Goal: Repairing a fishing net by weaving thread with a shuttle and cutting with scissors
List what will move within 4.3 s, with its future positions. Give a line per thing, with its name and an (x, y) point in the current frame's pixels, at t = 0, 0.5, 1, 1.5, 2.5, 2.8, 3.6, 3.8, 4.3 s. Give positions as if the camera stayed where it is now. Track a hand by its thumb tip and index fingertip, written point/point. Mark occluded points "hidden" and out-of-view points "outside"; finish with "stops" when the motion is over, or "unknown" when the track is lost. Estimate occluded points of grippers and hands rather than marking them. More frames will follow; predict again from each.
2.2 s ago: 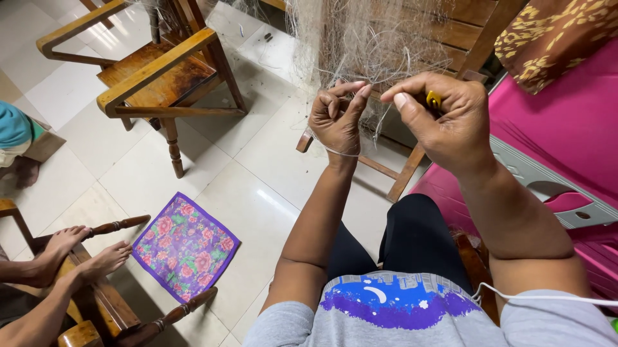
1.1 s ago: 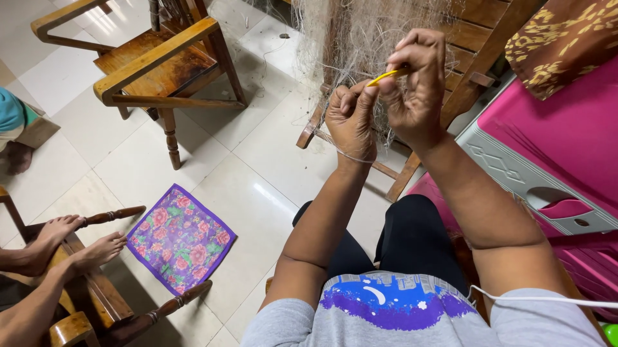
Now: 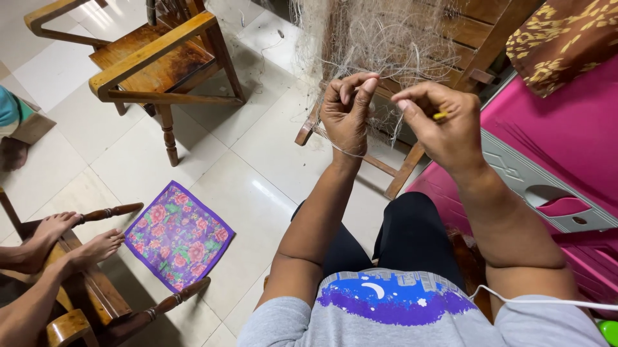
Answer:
yellow netting shuttle: (439, 116) (431, 125) (425, 119) (410, 119) (483, 22) (331, 40) (320, 84) (316, 86) (300, 93)
translucent fishing net: (377, 40) (381, 36) (376, 35) (373, 35) (356, 40) (344, 55) (357, 33) (359, 33) (366, 32)
left hand: (372, 80)/(348, 104) (332, 62)/(353, 53) (307, 83)/(326, 67) (283, 97)/(288, 79) (267, 103)/(274, 107) (255, 104)/(262, 110) (260, 109)/(267, 116) (263, 109)/(270, 115) (277, 104)/(288, 111)
right hand: (396, 101)/(391, 95) (402, 102)/(392, 97) (393, 97)/(385, 88) (372, 100)/(364, 93) (425, 29)/(426, 26) (343, 34)/(311, 14) (326, 84)/(321, 77) (324, 86)/(319, 78) (301, 93)/(300, 78)

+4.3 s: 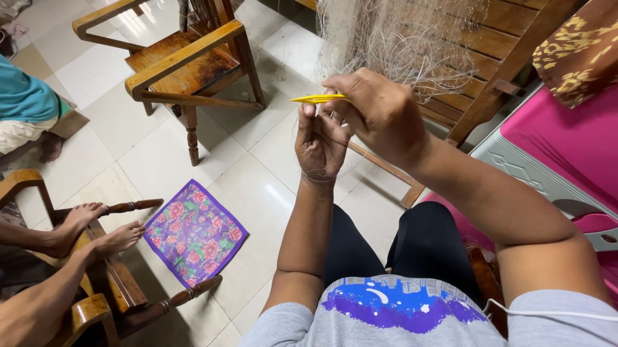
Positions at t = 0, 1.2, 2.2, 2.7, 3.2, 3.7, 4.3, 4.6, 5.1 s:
yellow netting shuttle: (326, 97) (243, 91) (333, 84) (332, 39) (334, 57) (338, 68) (340, 62) (333, 33) (360, 73)
translucent fishing net: (391, 43) (428, 40) (396, 30) (388, 54) (391, 56) (395, 27) (409, 29) (382, 67) (387, 26)
left hand: (301, 109)/(311, 116) (293, 104)/(278, 110) (301, 95)/(278, 99) (309, 97)/(284, 105) (315, 100)/(287, 106) (315, 98)/(290, 105) (315, 91)/(289, 101) (310, 94)/(289, 103) (313, 97)/(291, 107)
right hand: (327, 98)/(328, 83) (270, 70)/(265, 68) (302, 83)/(295, 92) (331, 35)/(327, 46) (334, 44)/(325, 66) (325, 65)/(320, 77) (325, 66)/(327, 59) outside/(311, 16) (360, 83)/(351, 77)

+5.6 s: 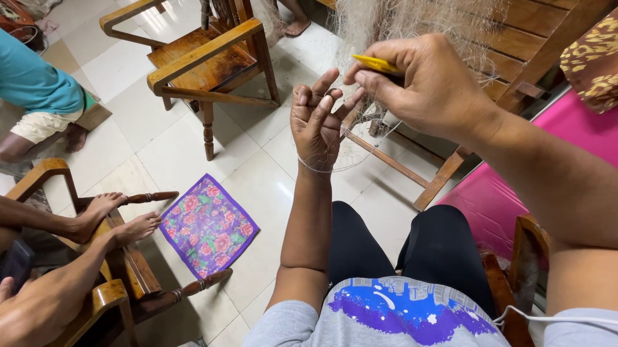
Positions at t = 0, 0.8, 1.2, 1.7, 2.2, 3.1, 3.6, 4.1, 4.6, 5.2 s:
yellow netting shuttle: (379, 65) (336, 157) (345, 102) (351, 94) (351, 92) (390, 56) outside (345, 3) (322, 43) (326, 63)
translucent fishing net: (410, 24) (415, 47) (417, 38) (414, 39) (415, 39) (399, 35) (414, 42) (384, 50) (383, 72) (380, 72)
left hand: (330, 101)/(309, 105) (321, 103)/(301, 107) (320, 100)/(300, 105) (313, 94)/(302, 104) (308, 92)/(311, 96) (307, 91)/(298, 101) (310, 100)/(294, 100) (313, 113)/(283, 106) (313, 125)/(271, 106) (322, 137)/(284, 118)
right hand: (358, 76)/(346, 81) (344, 142)/(324, 132) (340, 91)/(337, 92) (343, 88)/(344, 81) (344, 90)/(349, 85) (382, 56)/(394, 53) outside outside (333, 15)/(333, 30) (331, 34)/(333, 53)

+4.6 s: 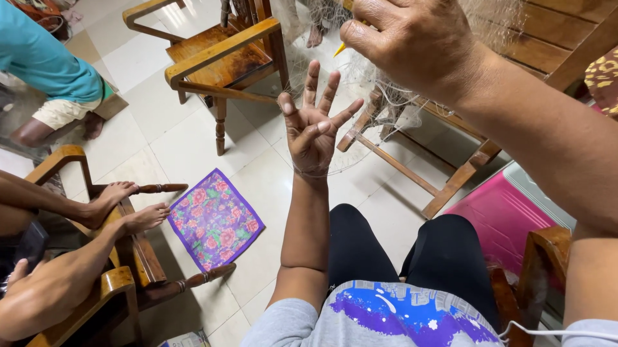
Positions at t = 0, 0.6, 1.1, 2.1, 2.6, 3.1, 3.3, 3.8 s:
yellow netting shuttle: (346, 45) (349, 65) (355, 73) (367, 139) (384, 124) (388, 139) (403, 138) (402, 120)
translucent fishing net: (406, 77) (403, 77) (429, 48) (427, 53) (437, 46) (444, 45) stops
left hand: (330, 127)/(290, 107) (339, 140)/(302, 119) (345, 136)/(313, 114) (312, 120)/(309, 99) (369, 130)/(326, 100) (358, 129)/(353, 99) (379, 117)/(350, 101) (357, 111)/(354, 121)
right hand: (359, 17)/(359, 33) (356, 37)/(357, 56) (352, 85)/(332, 67) (349, 155)/(339, 146) (373, 99)/(371, 88) (387, 107)/(387, 104) (399, 106)/(403, 100) (388, 98)/(386, 90)

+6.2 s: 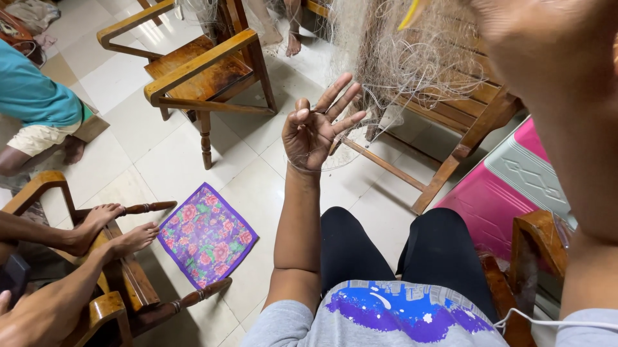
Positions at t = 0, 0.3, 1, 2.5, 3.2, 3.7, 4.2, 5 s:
yellow netting shuttle: hidden (459, 42) (471, 51) (347, 181) (361, 96) (360, 94) (362, 101) (370, 107)
left hand: (306, 114)/(302, 123) (305, 118)/(300, 130) (307, 118)/(305, 127) (355, 116)/(332, 135) (339, 114)/(329, 131) (341, 115)/(341, 127) (313, 104)/(353, 100) (316, 108)/(357, 93)

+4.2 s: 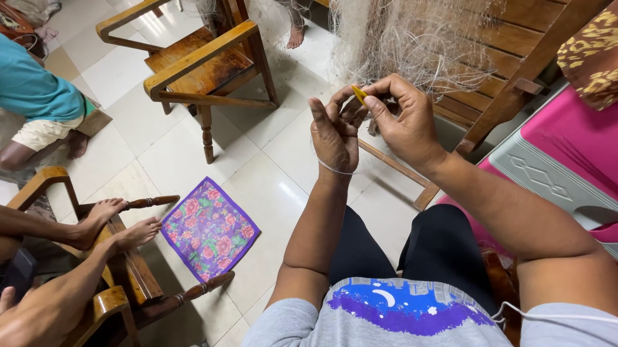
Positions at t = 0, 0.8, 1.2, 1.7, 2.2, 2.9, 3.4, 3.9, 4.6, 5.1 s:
yellow netting shuttle: (362, 97) (370, 103) (375, 105) (373, 89) (364, 83) (397, 62) (513, 4) (434, 116) (371, 90) (363, 92)
translucent fishing net: (408, 43) (408, 42) (411, 42) (413, 38) (412, 32) (400, 33) (403, 43) (406, 46) (408, 37) (404, 37)
left hand: (311, 100)/(353, 96) (315, 104)/(357, 88) (324, 103)/(350, 121) (322, 94)/(344, 125) (296, 97)/(333, 122) (307, 102)/(339, 121) (323, 105)/(304, 107) (307, 105)/(281, 104) (327, 118)/(303, 101) (317, 118)/(305, 106)
right hand: (366, 94)/(364, 92) (368, 97)/(367, 93) (374, 98)/(373, 96) (374, 88)/(381, 73) (363, 81)/(364, 54) (404, 57)/(405, 54) outside/(556, 9) (438, 120)/(442, 107) (375, 99)/(368, 87) (367, 94)/(363, 91)

